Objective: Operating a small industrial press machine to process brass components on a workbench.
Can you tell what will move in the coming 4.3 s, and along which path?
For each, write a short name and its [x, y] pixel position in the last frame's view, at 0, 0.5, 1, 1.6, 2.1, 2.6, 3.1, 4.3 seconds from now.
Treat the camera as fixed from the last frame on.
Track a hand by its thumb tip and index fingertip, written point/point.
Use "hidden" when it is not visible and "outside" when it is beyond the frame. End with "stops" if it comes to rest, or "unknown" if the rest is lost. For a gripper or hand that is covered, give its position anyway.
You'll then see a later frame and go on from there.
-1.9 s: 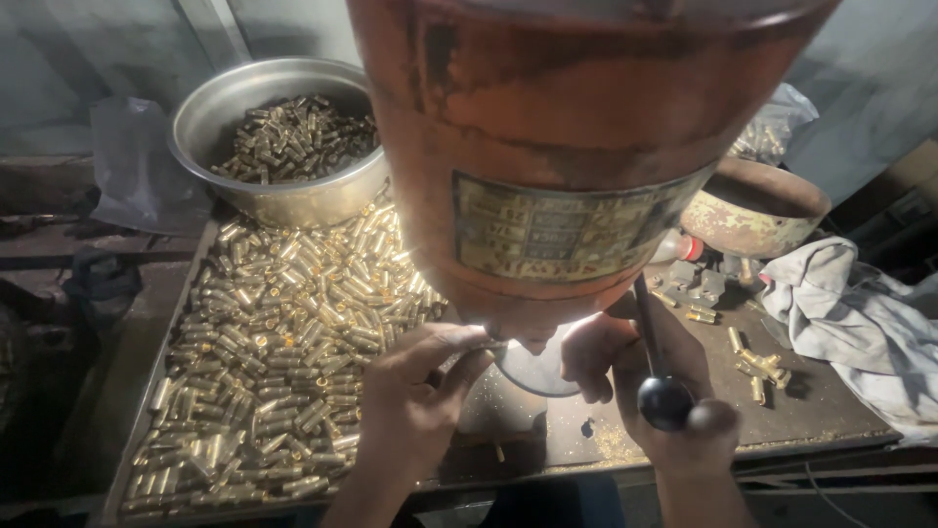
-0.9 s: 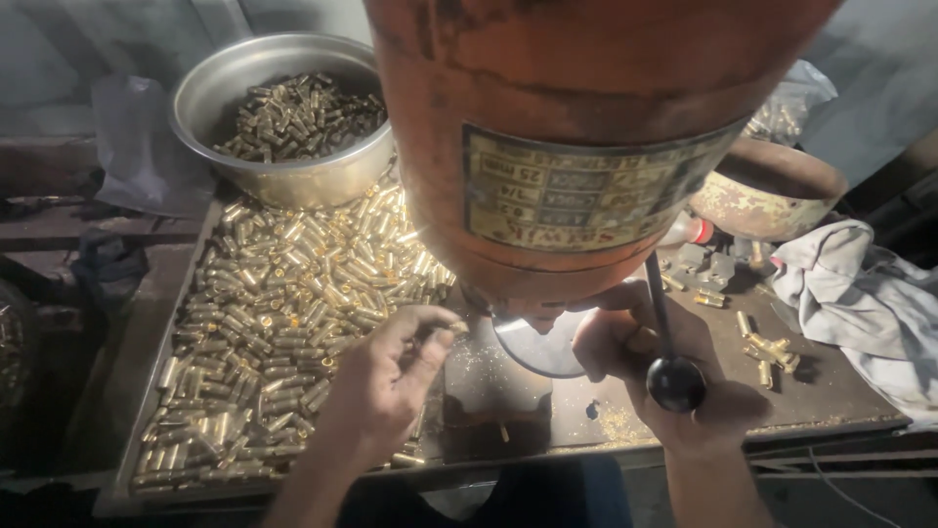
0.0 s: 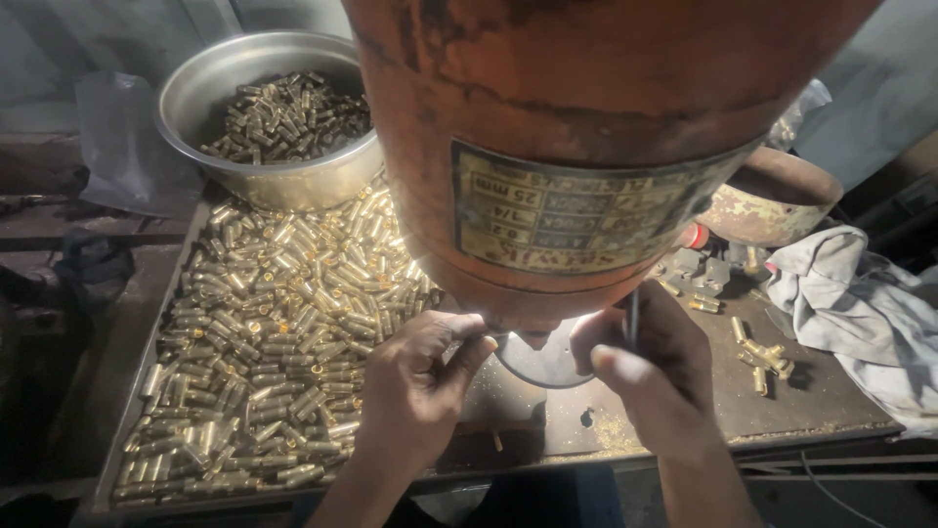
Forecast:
press lever with black ball knob: [632, 334] [669, 365] [665, 364] [663, 365] [633, 351] [633, 344] [666, 362] [634, 349]
small brass sleeve: hidden hidden [426, 341] [487, 331] [492, 334] [491, 334] hidden hidden
left hand: [488, 340]/[480, 322] [389, 340]/[386, 339] [419, 349]/[425, 343] [484, 342]/[473, 310] [489, 341]/[478, 320] [488, 343]/[479, 323] [407, 379]/[412, 370] [485, 339]/[477, 320]
right hand: [613, 356]/[594, 306] [748, 420]/[596, 304] [740, 416]/[592, 305] [754, 433]/[592, 305] [639, 376]/[600, 314] [640, 373]/[597, 321] [737, 417]/[600, 295] [638, 378]/[599, 311]

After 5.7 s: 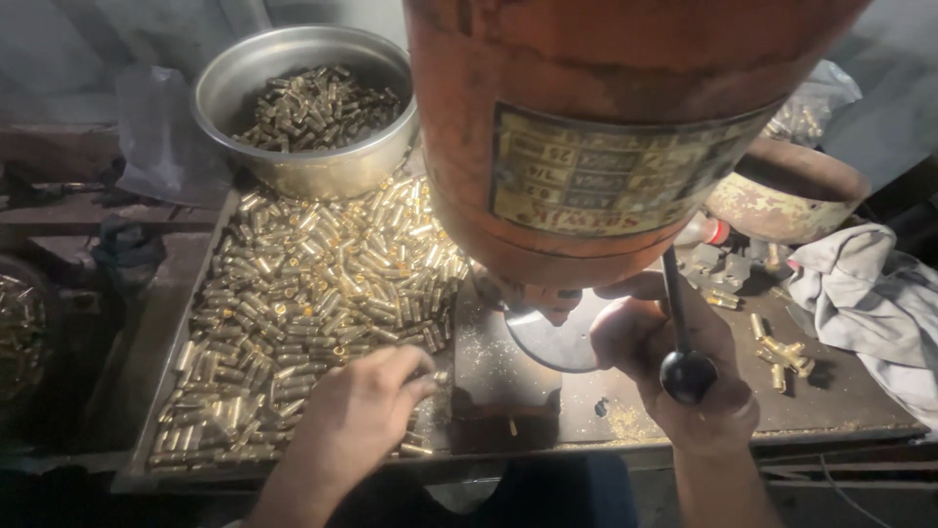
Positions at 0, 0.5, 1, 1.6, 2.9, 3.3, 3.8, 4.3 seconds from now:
press lever with black ball knob: [682, 349] [681, 349] [651, 331] [682, 343] [682, 340] [684, 348] stops
small brass sleeve: [438, 378] [512, 315] [516, 322] hidden hidden hidden hidden hidden
left hand: [434, 384]/[427, 365] [506, 323]/[503, 302] [508, 329]/[504, 305] [401, 328]/[399, 330] [397, 389]/[391, 366] [429, 343]/[436, 335] [422, 328]/[434, 322] [426, 400]/[424, 380]
right hand: [752, 399]/[618, 286] [749, 393]/[619, 281] [649, 348]/[622, 306] [751, 387]/[631, 273] [750, 385]/[632, 277] [753, 392]/[625, 281] stops

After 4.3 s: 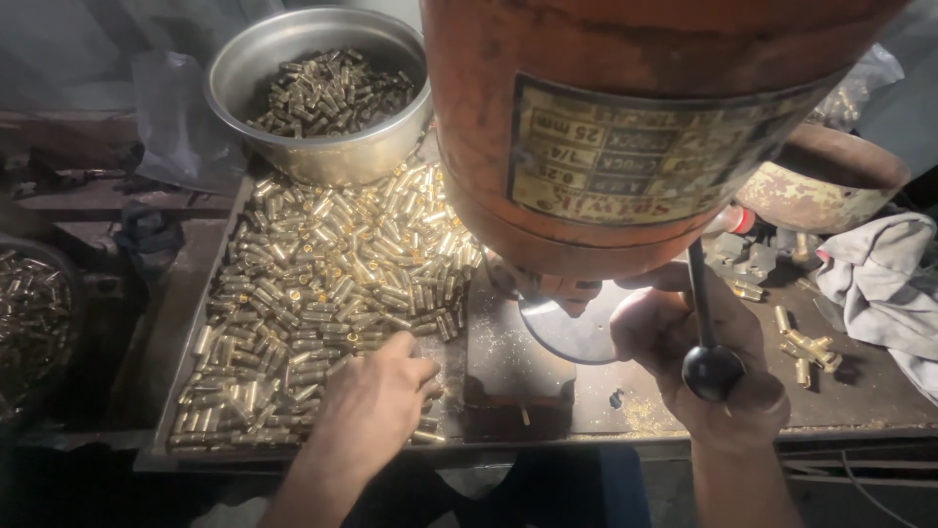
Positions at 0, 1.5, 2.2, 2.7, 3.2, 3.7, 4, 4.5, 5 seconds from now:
press lever with black ball knob: [706, 343] [697, 345] [706, 346] [710, 342] [708, 347] [684, 342] [664, 323] [716, 337] [705, 343]
small brass sleeve: hidden hidden hidden hidden [500, 305] [529, 311] [527, 312] hidden hidden
left hand: [440, 392]/[437, 372] [527, 319]/[515, 298] [520, 317]/[514, 295] [429, 382]/[425, 370] [492, 326]/[492, 304] [522, 319]/[516, 299] [521, 321]/[518, 302] [414, 312]/[423, 313] [463, 367]/[459, 342]
right hand: [782, 395]/[645, 274] [754, 392]/[644, 287] [740, 377]/[663, 270] [788, 395]/[660, 264] [787, 399]/[655, 270] [704, 366]/[642, 288] [663, 342]/[638, 297] [794, 384]/[674, 254] [784, 391]/[662, 263]

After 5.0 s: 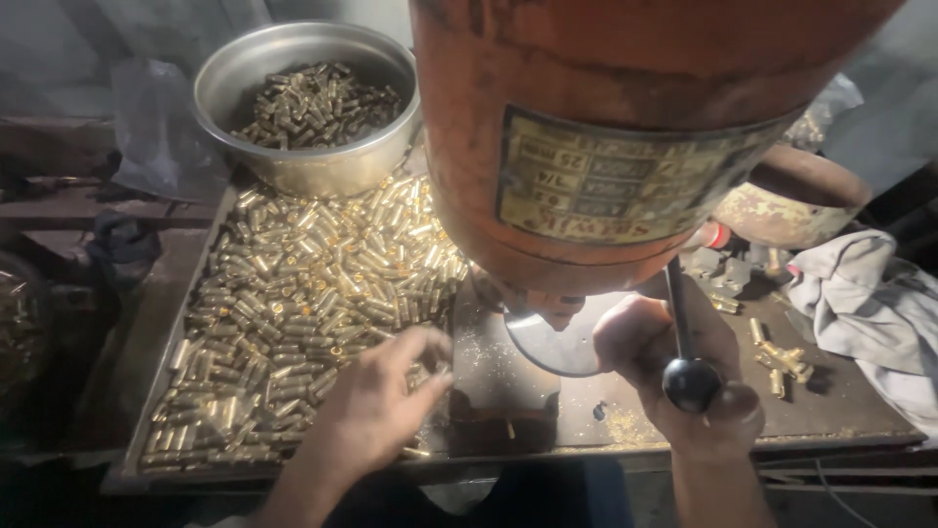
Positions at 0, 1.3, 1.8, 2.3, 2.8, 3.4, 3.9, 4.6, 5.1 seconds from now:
press lever with black ball knob: [684, 356] [689, 364] [689, 358] [686, 365] [698, 366] [683, 361] [650, 331] [697, 363] [697, 365]
small brass sleeve: [443, 371] [513, 324] hidden hidden hidden hidden hidden hidden hidden
small brass sleeve: hidden hidden hidden hidden [456, 347] [518, 326] [520, 326] hidden hidden
left hand: [449, 379]/[445, 353] [504, 334]/[501, 313] [397, 365]/[400, 353] [391, 393]/[404, 397] [449, 352]/[451, 340] [511, 332]/[502, 314] [512, 333]/[505, 314] [340, 129]/[344, 150] [374, 227]/[381, 226]
right hand: [759, 404]/[643, 277] [735, 408]/[633, 297] [756, 405]/[643, 278] [760, 423]/[642, 299] [783, 438]/[642, 309] [727, 408]/[646, 302] [658, 361]/[651, 318] [712, 425]/[636, 335] [715, 428]/[644, 334]

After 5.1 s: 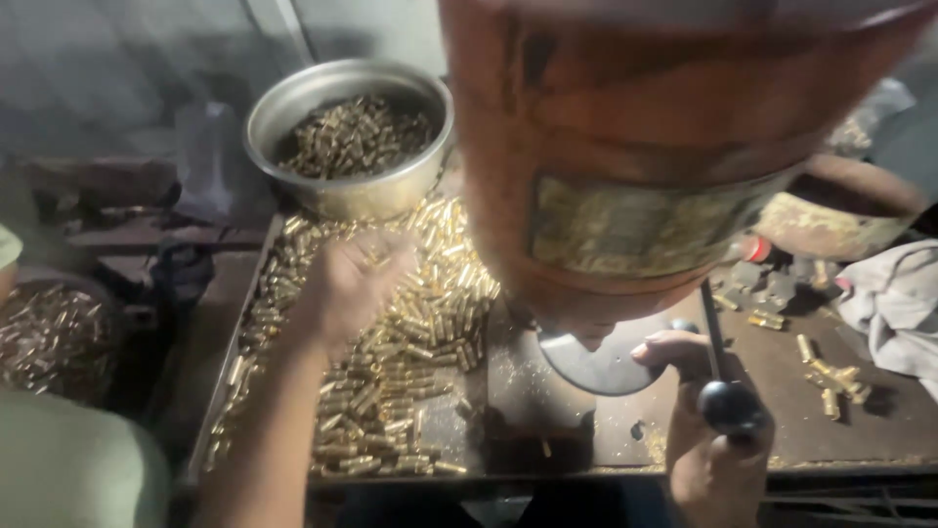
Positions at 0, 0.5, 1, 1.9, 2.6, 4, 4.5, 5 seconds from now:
press lever with black ball knob: [721, 380] [716, 374] [727, 377] [702, 373] [725, 383] [718, 379] [684, 364] [681, 354]
left hand: [408, 250]/[414, 248] [464, 402]/[472, 392] [520, 343]/[525, 330] [545, 352]/[534, 329] [544, 353]/[538, 329] [536, 348]/[534, 330] [535, 351]/[535, 334] [537, 350]/[543, 323]
right hand: [737, 443]/[669, 349] [741, 443]/[667, 352] [797, 462]/[661, 336] [736, 408]/[659, 332] [776, 446]/[666, 332] [820, 453]/[662, 326] [704, 385]/[660, 333] [696, 376]/[652, 335]

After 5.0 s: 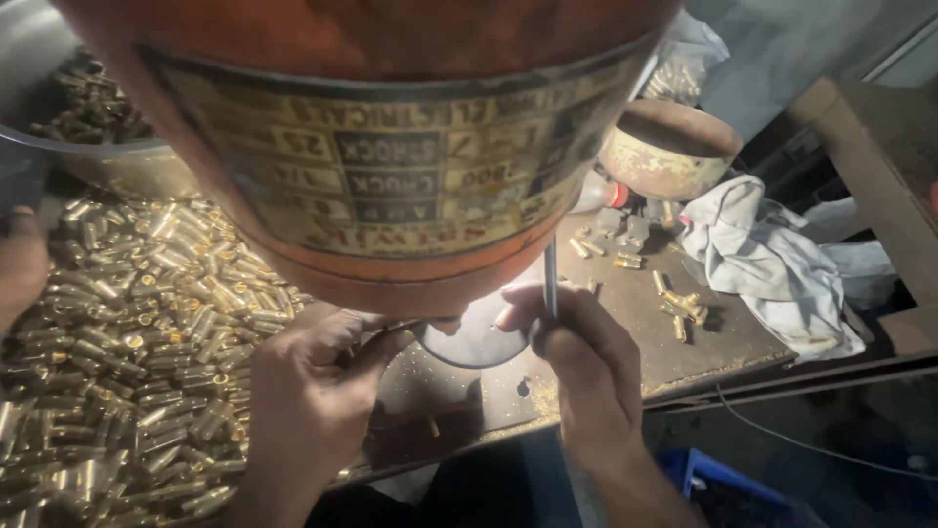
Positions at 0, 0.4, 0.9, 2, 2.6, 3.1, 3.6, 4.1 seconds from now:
press lever with black ball knob: [550, 314] [590, 326] [590, 322] [589, 331] [584, 328] [564, 329] [556, 321] [595, 337]
left hand: [399, 335]/[403, 303] [233, 340]/[237, 335] [254, 401]/[247, 375] [395, 330]/[388, 322] [383, 329]/[379, 331] [403, 333]/[387, 332] [403, 335]/[390, 323] [267, 299]/[274, 289]
right hand: [564, 337]/[521, 297] [674, 397]/[523, 295] [679, 388]/[520, 293] [675, 378]/[534, 278] [675, 366]/[555, 259] [582, 347]/[551, 280] [573, 340]/[539, 285] [667, 415]/[534, 285]

